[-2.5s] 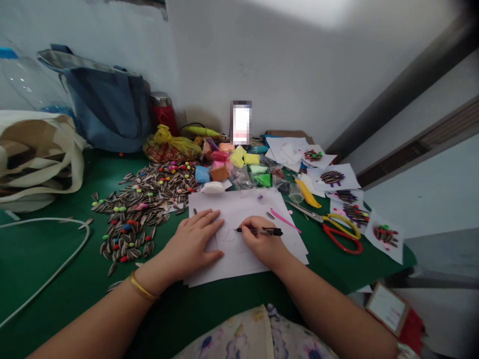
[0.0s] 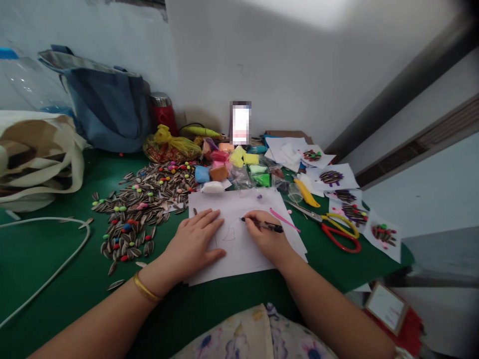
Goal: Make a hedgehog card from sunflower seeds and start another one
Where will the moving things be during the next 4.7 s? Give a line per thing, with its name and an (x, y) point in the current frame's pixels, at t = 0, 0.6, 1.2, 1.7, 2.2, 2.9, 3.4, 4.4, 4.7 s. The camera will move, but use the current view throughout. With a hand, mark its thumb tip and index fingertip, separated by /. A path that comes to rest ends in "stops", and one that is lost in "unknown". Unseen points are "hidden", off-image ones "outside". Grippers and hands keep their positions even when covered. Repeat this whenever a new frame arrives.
black pen: (262, 223) (275, 221) (277, 224) (266, 240) (264, 240) (281, 232) (282, 229) (257, 238) (257, 237)
right hand: (249, 219)/(243, 220) (264, 217)/(260, 221) (265, 225)/(261, 230) (249, 238)/(244, 238) (249, 237)/(244, 239) (265, 229)/(261, 233) (268, 225)/(264, 229) (242, 234)/(236, 233) (242, 234)/(236, 234)

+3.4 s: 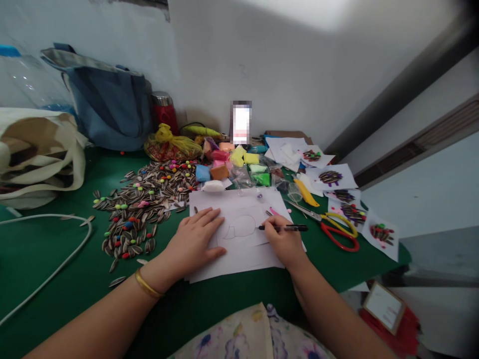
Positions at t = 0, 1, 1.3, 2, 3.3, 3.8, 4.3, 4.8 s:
black pen: (281, 227) (257, 236) (257, 236) (257, 235) (276, 226) (275, 224) (272, 226) (271, 227)
right hand: (268, 224)/(264, 228) (242, 232)/(237, 231) (242, 232)/(237, 232) (242, 232)/(237, 232) (259, 220)/(256, 218) (259, 218)/(256, 214) (257, 220)/(254, 215) (255, 223)/(251, 218)

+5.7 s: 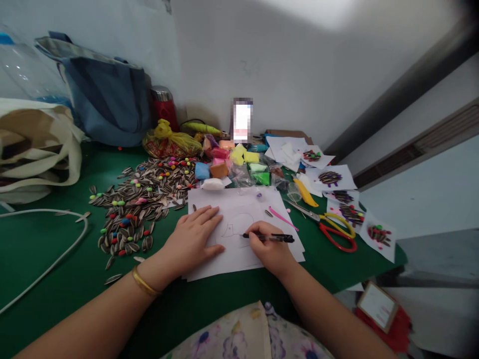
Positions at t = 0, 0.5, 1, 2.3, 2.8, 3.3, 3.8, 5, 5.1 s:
black pen: (267, 237) (266, 236) (266, 236) (268, 235) (269, 234) (283, 230) (277, 232) stops
right hand: (252, 234)/(247, 236) (252, 234)/(247, 236) (252, 235)/(246, 237) (254, 235)/(248, 237) (254, 232)/(249, 235) (265, 227)/(259, 230) stops

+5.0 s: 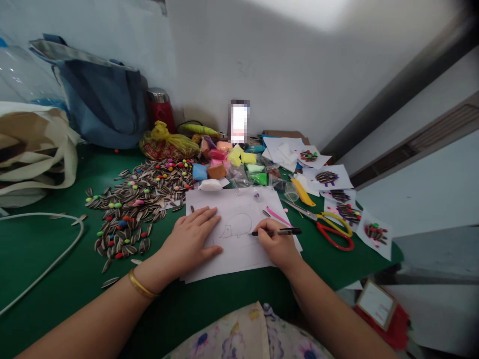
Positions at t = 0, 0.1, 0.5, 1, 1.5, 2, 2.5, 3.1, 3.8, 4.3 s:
black pen: (276, 232) (276, 232) (277, 232) (277, 231) (281, 215) (254, 222) (252, 224) (250, 232) stops
right hand: (261, 230)/(256, 233) (261, 230)/(256, 233) (263, 230)/(257, 234) (262, 229)/(257, 232) (267, 211)/(263, 208) (242, 220)/(236, 219) (239, 222)/(232, 222) (236, 234)/(229, 236) stops

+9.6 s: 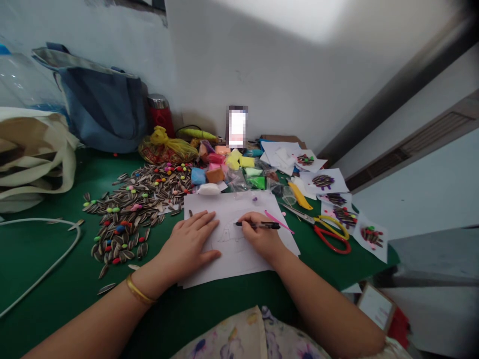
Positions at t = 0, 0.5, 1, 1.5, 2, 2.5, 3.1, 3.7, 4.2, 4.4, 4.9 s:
right hand: (245, 222)/(239, 223) (248, 221)/(242, 221) (247, 220)/(242, 220) (247, 222)/(242, 222) (247, 222)/(241, 223) (248, 220)/(242, 219) (249, 220)/(243, 221) (251, 219)/(245, 219) (251, 219)/(245, 220) (250, 220)/(245, 221) (254, 218)/(247, 218)

